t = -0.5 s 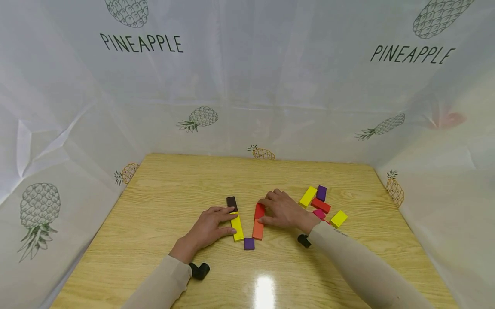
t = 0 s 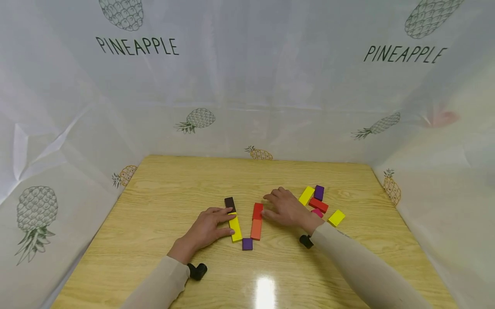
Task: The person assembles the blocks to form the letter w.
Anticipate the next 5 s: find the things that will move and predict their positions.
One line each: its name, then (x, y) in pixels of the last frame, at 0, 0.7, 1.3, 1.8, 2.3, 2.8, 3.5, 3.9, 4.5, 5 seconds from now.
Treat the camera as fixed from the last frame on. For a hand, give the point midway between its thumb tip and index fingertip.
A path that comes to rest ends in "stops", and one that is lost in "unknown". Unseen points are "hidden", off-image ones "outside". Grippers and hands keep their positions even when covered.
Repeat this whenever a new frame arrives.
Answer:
small pink square block: (317, 213) (317, 213) (317, 213) (317, 213) (317, 213) (317, 213) (317, 213) (314, 213) (306, 207) (276, 199)
left hand: (235, 226) (234, 224) (256, 225) (262, 226) stops
right hand: (264, 208) (274, 206) (281, 205) (291, 207) (298, 208) (314, 213) (322, 220) (321, 219) (310, 212) (280, 201)

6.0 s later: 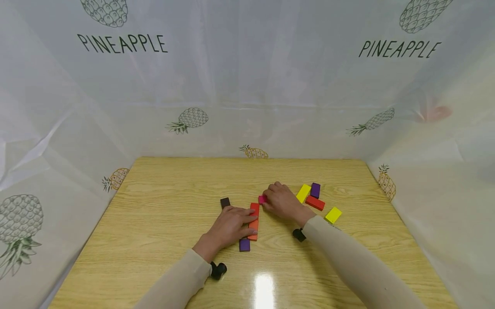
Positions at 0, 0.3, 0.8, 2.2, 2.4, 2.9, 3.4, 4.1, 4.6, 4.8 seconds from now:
red rectangular block: (315, 203) (315, 203) (315, 203) (315, 203) (315, 203) (315, 203) (315, 203) (297, 214) stops
right hand: (265, 203) (265, 202) (265, 201) (314, 201) (320, 203) (324, 207) (324, 209) (307, 223) (300, 217) (299, 218)

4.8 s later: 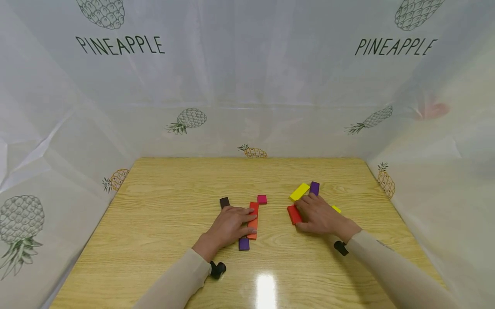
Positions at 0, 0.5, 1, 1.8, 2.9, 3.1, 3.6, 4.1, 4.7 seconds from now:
red rectangular block: (295, 215) (279, 213) (273, 211) stops
right hand: (298, 217) (283, 215) (276, 214) (275, 212) (293, 199) (304, 194) (319, 191) stops

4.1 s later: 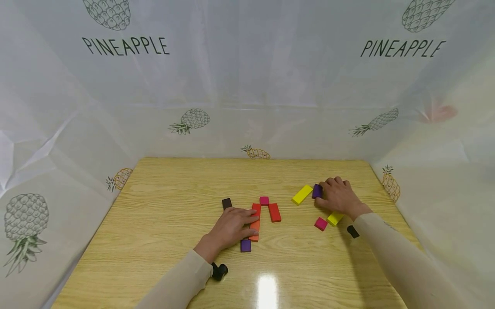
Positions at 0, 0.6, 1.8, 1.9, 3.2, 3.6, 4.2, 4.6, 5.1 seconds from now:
purple rectangular block: (317, 191) (319, 190) (288, 229) (286, 231) (279, 232) stops
right hand: (322, 194) (325, 193) (291, 232) (290, 235) (282, 235) (282, 235) (282, 235) (286, 231) (291, 228)

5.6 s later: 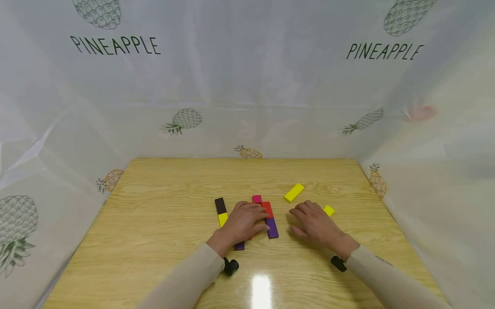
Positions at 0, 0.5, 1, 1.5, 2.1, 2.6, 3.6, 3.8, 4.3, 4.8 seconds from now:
small pink square block: (312, 219) (312, 219) (313, 220) (307, 223) (285, 240) stops
right hand: (293, 223) (308, 222) (318, 226) (314, 228) (290, 244) (288, 245) (288, 245) (288, 245) (293, 228) (303, 209)

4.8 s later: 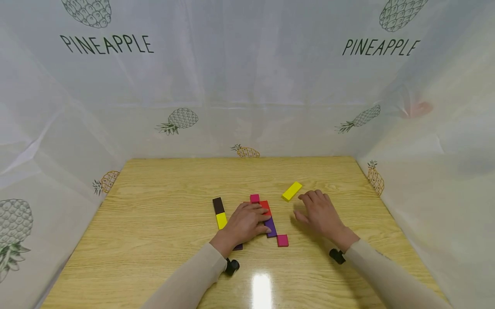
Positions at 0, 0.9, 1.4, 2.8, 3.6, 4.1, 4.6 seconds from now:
long yellow block: (292, 191) (292, 190) (292, 190) (297, 207) (293, 220) stops
right hand: (301, 207) (297, 192) (296, 196) (303, 211) (297, 224) stops

